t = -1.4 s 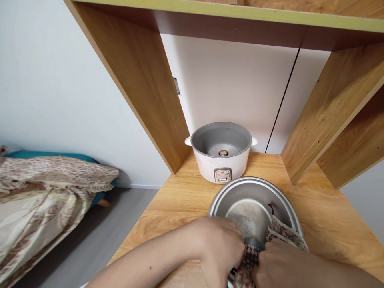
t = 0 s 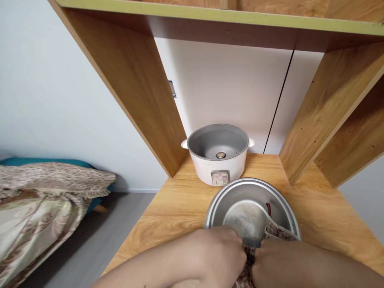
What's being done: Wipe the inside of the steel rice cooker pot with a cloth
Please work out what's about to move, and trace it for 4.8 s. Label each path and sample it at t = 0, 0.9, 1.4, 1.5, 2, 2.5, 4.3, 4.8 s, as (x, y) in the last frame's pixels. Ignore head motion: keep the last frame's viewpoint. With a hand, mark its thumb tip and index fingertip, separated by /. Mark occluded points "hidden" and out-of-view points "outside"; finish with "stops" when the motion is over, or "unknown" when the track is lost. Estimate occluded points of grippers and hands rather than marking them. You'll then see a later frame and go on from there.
right hand: outside outside outside outside outside outside outside/(257, 286) outside/(248, 284)

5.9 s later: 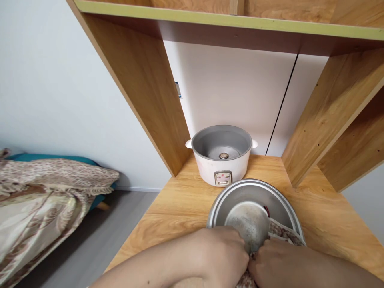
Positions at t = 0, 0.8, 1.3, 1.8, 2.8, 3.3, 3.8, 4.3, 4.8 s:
right hand: outside/(255, 284) outside/(253, 283) outside/(254, 280) outside/(255, 280) outside/(257, 285) outside outside/(254, 286) outside outside

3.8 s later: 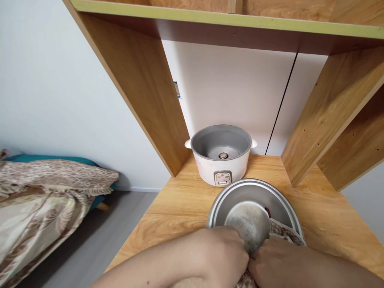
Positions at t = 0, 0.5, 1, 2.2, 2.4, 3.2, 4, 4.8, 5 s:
left hand: outside/(215, 287) outside/(216, 284) outside/(217, 283) outside/(216, 286) outside/(217, 287) outside/(216, 287) outside/(219, 279) outside/(216, 284) outside/(216, 285)
right hand: outside/(254, 285) outside outside outside/(261, 284) outside/(262, 287) outside/(257, 284) outside outside outside

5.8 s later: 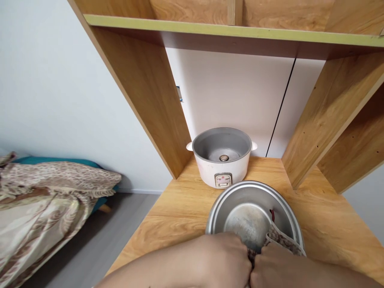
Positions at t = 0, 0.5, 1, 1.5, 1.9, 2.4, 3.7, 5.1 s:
right hand: outside outside outside outside/(269, 286) outside/(268, 287) outside/(268, 286) outside/(265, 287) outside/(257, 282)

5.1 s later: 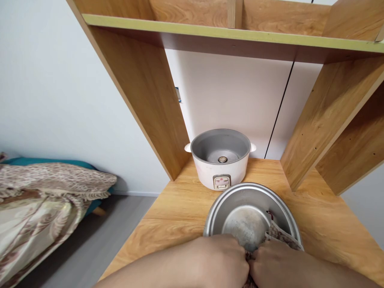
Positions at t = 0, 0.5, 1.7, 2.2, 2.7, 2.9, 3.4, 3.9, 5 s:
brown patterned cloth: (268, 250) (268, 250) (268, 251) (274, 252) (276, 259) (270, 256) stops
right hand: outside/(256, 287) outside outside outside unknown

